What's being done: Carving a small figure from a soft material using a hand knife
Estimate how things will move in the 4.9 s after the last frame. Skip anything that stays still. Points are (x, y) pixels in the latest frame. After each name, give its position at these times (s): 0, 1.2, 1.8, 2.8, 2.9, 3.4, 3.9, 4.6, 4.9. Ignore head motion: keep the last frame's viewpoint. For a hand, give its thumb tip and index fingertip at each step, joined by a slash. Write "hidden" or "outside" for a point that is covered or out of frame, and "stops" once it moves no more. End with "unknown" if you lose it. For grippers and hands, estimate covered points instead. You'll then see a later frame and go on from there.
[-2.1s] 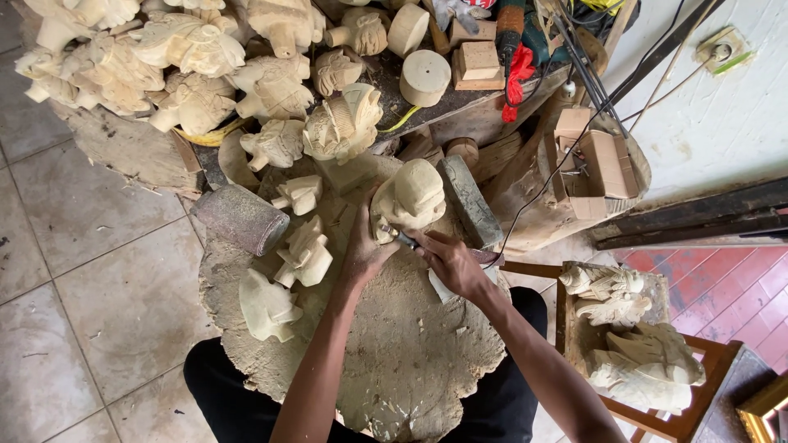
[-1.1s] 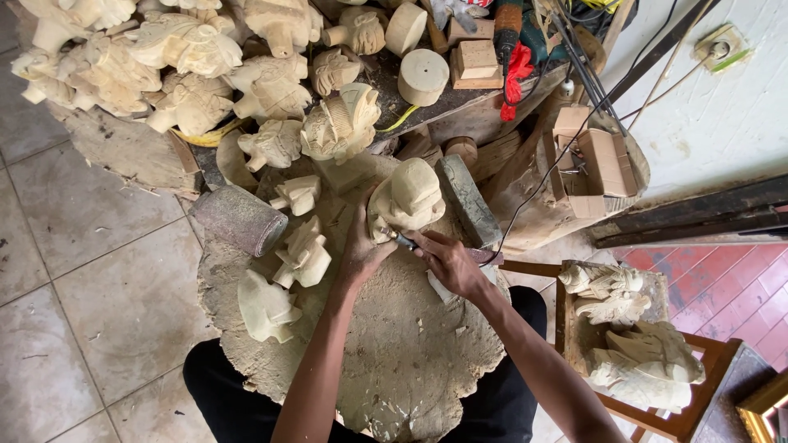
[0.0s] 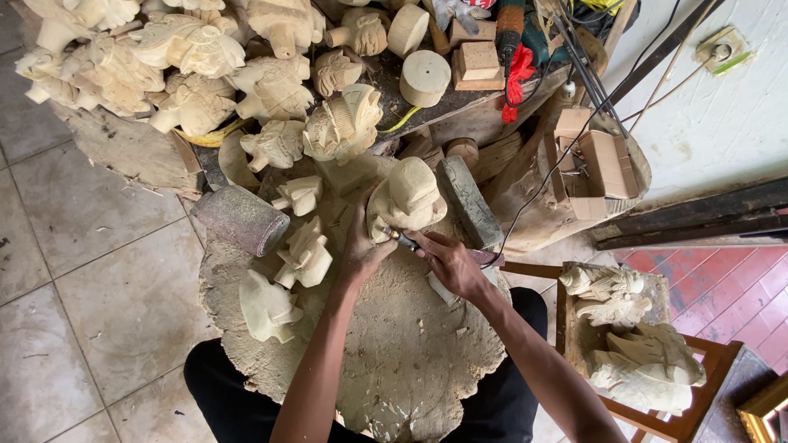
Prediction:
right hand: (421, 253)/(408, 232) (421, 252)/(409, 230) (412, 253)/(396, 230) (410, 255)/(398, 235) stops

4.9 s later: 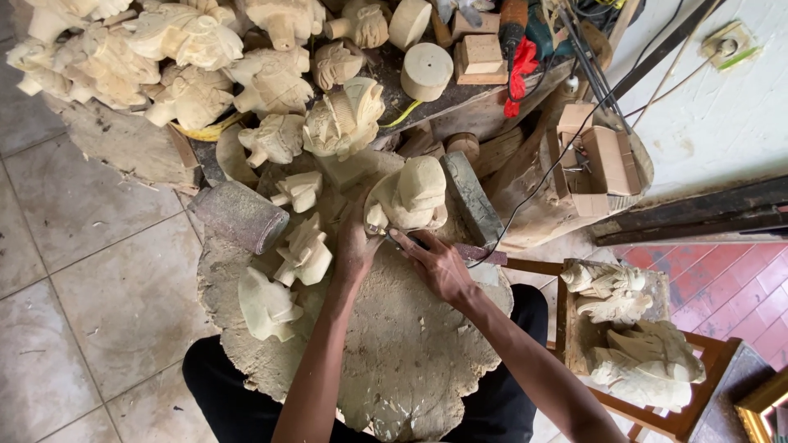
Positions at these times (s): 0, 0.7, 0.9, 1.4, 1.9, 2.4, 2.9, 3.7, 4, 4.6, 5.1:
black corded rotary carving tool: (424, 253) (425, 252) (426, 252) (426, 253) (427, 251) (426, 250) (429, 250) (429, 246) (443, 247) stops
left hand: (395, 230)/(374, 189) (400, 231)/(377, 190) (398, 228)/(376, 188) (398, 232)/(376, 189) (392, 231)/(373, 189) (393, 231)/(372, 190) (400, 228)/(373, 184) (401, 233)/(373, 187) (408, 238)/(377, 196) (397, 202)/(388, 164) (436, 228)/(429, 173)
right hand: (407, 254)/(394, 233) (410, 254)/(398, 234) (411, 252)/(400, 233) (410, 253)/(400, 234) (411, 252)/(400, 231) (416, 253)/(400, 229) (414, 251)/(401, 227) (410, 243)/(393, 224) (430, 250)/(420, 229) (435, 256)/(426, 234) (439, 256)/(428, 236)

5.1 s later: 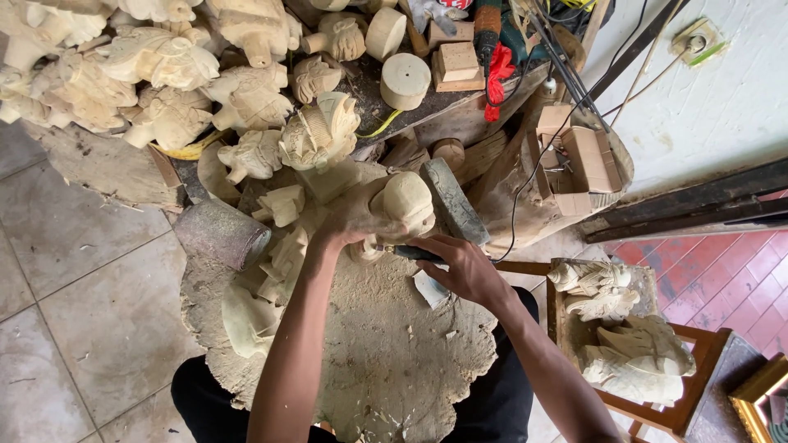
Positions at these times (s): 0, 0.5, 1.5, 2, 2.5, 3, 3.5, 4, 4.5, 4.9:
pale wooden puppet head with rounded top: (394, 212) (385, 209) (387, 205) (385, 211) (390, 209) (375, 214) stops
black corded rotary carving tool: (428, 256) (432, 256) (454, 244) (458, 237) (454, 232) (447, 239) (448, 246) (445, 242) (446, 245) (441, 249)
left hand: (415, 236)/(406, 181) (406, 229)/(389, 167) (400, 207)/(368, 167) (408, 216)/(361, 198) (404, 218)/(384, 161) (394, 219)/(364, 173) (397, 198)/(398, 196) (392, 194)/(395, 193) (393, 193)/(396, 191) (397, 197)/(380, 172)
right hand: (421, 263)/(409, 244) (421, 263)/(410, 245) (445, 252)/(432, 232) (444, 241)/(435, 217) (442, 235)/(436, 213) (437, 240)/(427, 214) (436, 246)/(426, 220) (433, 242)/(425, 214) (431, 244)/(424, 218) (429, 250)/(422, 222)

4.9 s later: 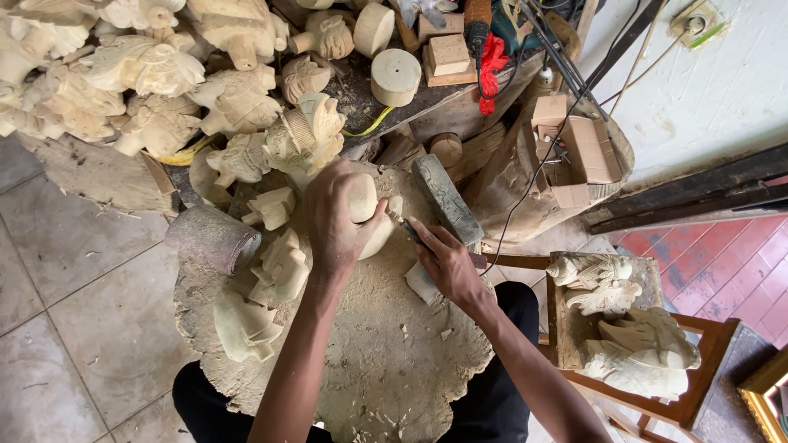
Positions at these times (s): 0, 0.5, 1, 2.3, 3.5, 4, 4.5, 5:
pale wooden puppet head with rounded top: (358, 212) (341, 214) (341, 210) (345, 213) (341, 213) stops
black corded rotary carving tool: (431, 247) (428, 238) (422, 241) (420, 242) (419, 242) (421, 243) (417, 242) (416, 235)
left hand: (381, 198)/(361, 173) (357, 211)/(327, 174) (359, 207)/(329, 171) (369, 183)/(359, 201) (365, 183)/(358, 200) (359, 193)/(355, 188) stops
right hand: (419, 249)/(411, 221) (418, 240)/(410, 211) (414, 244)/(400, 217) (408, 242)/(400, 217) (409, 245)/(401, 218) (411, 246)/(402, 218) (407, 242)/(401, 211) (403, 239)/(400, 205)

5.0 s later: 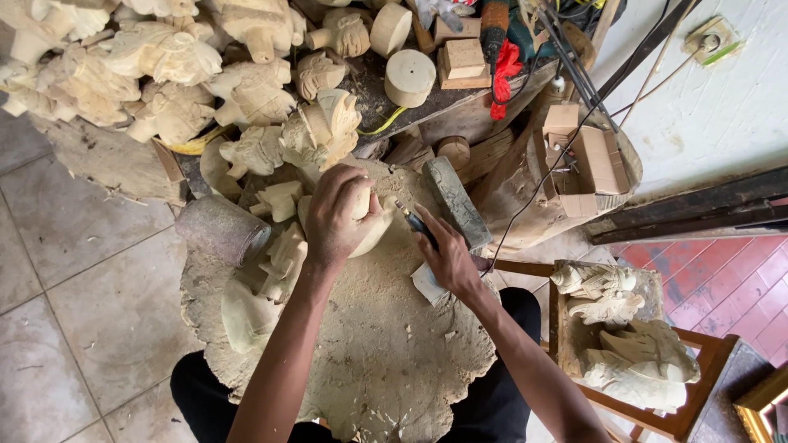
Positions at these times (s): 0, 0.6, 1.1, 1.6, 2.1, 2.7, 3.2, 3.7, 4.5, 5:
black corded rotary carving tool: (427, 236) (443, 217) (445, 219) (446, 204) (441, 186) stops
right hand: (414, 239)/(413, 206) (429, 216)/(415, 200) (428, 222)/(415, 206) (429, 215)/(421, 207) (429, 202)/(411, 195) stops

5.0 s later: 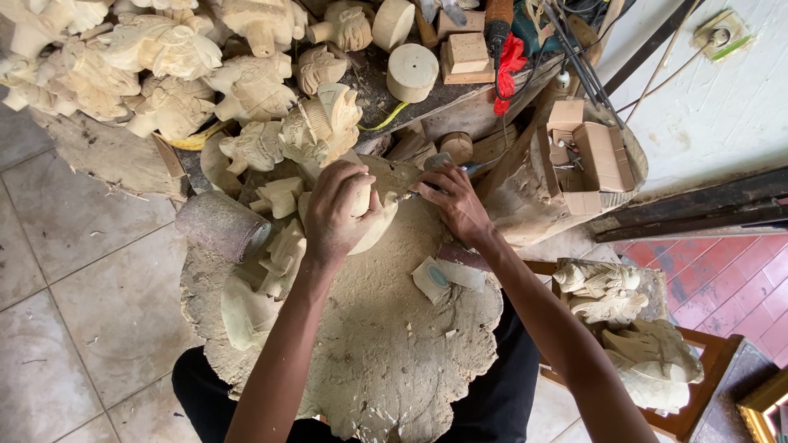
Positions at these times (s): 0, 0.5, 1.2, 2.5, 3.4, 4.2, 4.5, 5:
black corded rotary carving tool: (441, 180) (444, 184) (447, 189) (429, 168) (420, 160) (425, 162) (457, 207) (443, 233)
right hand: (430, 197)/(414, 187) (424, 205)/(406, 194) (431, 200)/(418, 185) (422, 195)/(405, 183) (415, 192)/(400, 185) (423, 182)/(409, 171) (437, 206)/(429, 187) (421, 222)/(416, 204)

